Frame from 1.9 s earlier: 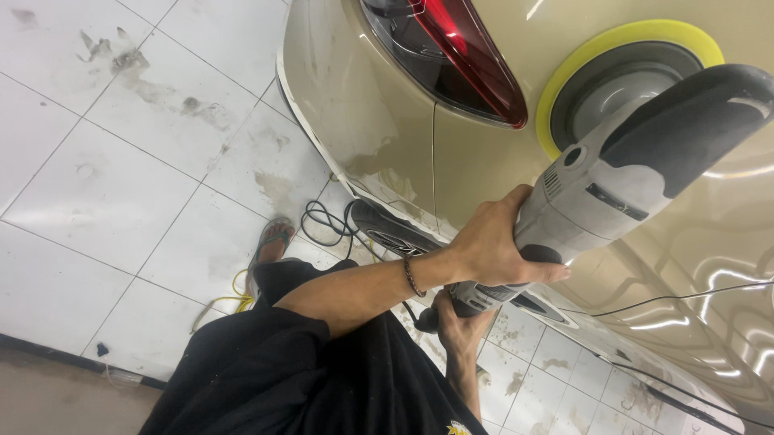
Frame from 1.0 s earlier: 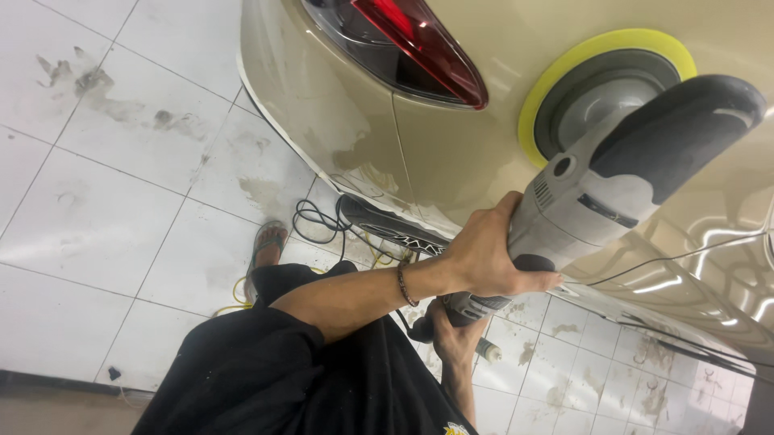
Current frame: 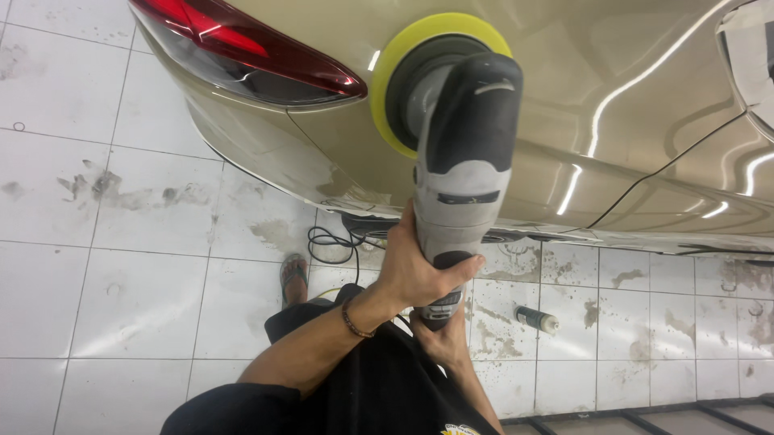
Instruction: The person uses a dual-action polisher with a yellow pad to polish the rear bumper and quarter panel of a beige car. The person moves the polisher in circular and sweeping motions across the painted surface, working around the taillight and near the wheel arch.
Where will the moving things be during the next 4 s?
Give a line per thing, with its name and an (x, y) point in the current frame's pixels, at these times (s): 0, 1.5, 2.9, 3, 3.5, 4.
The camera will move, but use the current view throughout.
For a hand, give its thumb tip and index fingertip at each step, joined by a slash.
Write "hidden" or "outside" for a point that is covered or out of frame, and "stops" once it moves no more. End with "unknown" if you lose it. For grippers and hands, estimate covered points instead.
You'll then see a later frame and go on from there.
gray and black polisher with yellow pad: (461, 193) (420, 102) (344, 38) (390, 53) (389, 45) outside
left hand: (481, 267)/(442, 212) (450, 206)/(416, 150) (332, 170)/(332, 102) (369, 186)/(362, 112) (379, 186)/(369, 109) (272, 139)/(293, 61)
right hand: (417, 321)/(432, 297) (398, 281)/(423, 237) (357, 272)/(394, 220) (372, 279)/(413, 231) (375, 275)/(414, 226) (339, 245)/(373, 183)

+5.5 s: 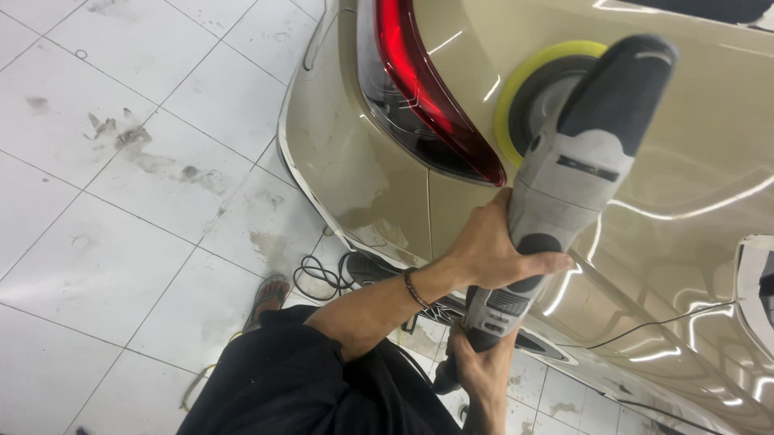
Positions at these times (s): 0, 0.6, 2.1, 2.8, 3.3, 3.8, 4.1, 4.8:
gray and black polisher with yellow pad: (576, 175) (551, 189) (624, 311) (591, 298) (570, 305) (515, 243) (586, 260) (622, 309)
left hand: (568, 271)/(530, 209) (570, 280)/(529, 221) (646, 381)/(602, 315) (642, 384)/(611, 318) (610, 380)/(596, 356) (556, 331)/(557, 299) (632, 349)/(624, 333) (667, 394)/(655, 380)
right hand: (458, 333)/(493, 309) (455, 343)/(486, 312) (486, 371)/(494, 367) (478, 378)/(490, 366) (473, 377)/(483, 365) (464, 368)/(489, 319) (498, 369)/(519, 326) (524, 391)/(540, 358)

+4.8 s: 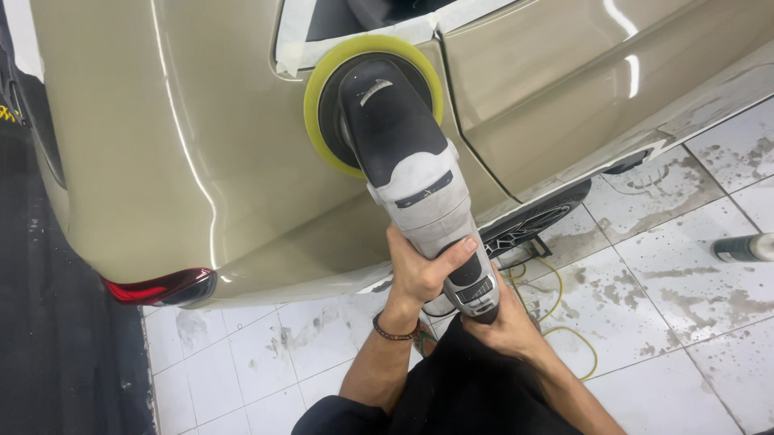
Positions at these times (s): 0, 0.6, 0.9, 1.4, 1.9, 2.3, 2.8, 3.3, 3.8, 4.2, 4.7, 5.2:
gray and black polisher with yellow pad: (417, 184) (428, 186) (374, 203) (321, 219) (349, 206) (357, 202) (321, 219) (334, 216) (409, 188) (419, 194) (296, 232) (189, 265)
left hand: (472, 244)/(462, 236) (474, 246)/(457, 223) (431, 261)/(409, 227) (387, 270)/(364, 233) (414, 257)/(408, 238) (426, 254)/(417, 229) (388, 266)/(376, 235) (397, 263)/(387, 235) (473, 242)/(465, 230) (476, 245)/(465, 230) (347, 277)/(342, 250) (239, 299)/(235, 267)
right hand: (467, 323)/(467, 271) (467, 326)/(466, 285) (445, 336)/(439, 277) (416, 343)/(408, 272) (431, 332)/(429, 271) (435, 329)/(435, 268) (414, 332)/(413, 268) (422, 330)/(420, 268) (467, 323)/(462, 269) (465, 328)/(465, 289) (383, 336)/(385, 277) (334, 347)/(318, 279)

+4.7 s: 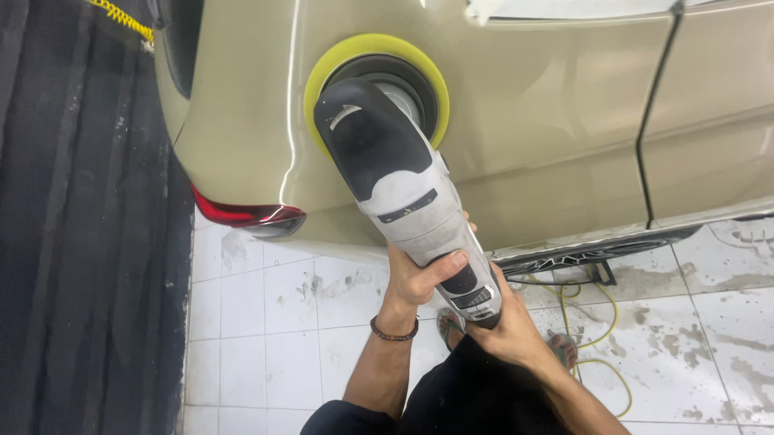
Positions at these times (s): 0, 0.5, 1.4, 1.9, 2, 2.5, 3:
gray and black polisher with yellow pad: (405, 197) (293, 202) (447, 123) (458, 106) (430, 112) (335, 142) (280, 148)
left hand: (466, 261)/(462, 229) (344, 251)/(342, 216) (471, 212)/(464, 187) (451, 218)/(454, 163) (427, 218)/(429, 165) (333, 227)/(343, 191) (267, 223)/(278, 192)
right hand: (460, 325)/(473, 265) (407, 321)/(405, 249) (481, 290)/(494, 253) (467, 282)/(476, 289) (455, 283)/(462, 290) (409, 287)/(411, 289) (377, 280)/(383, 255)

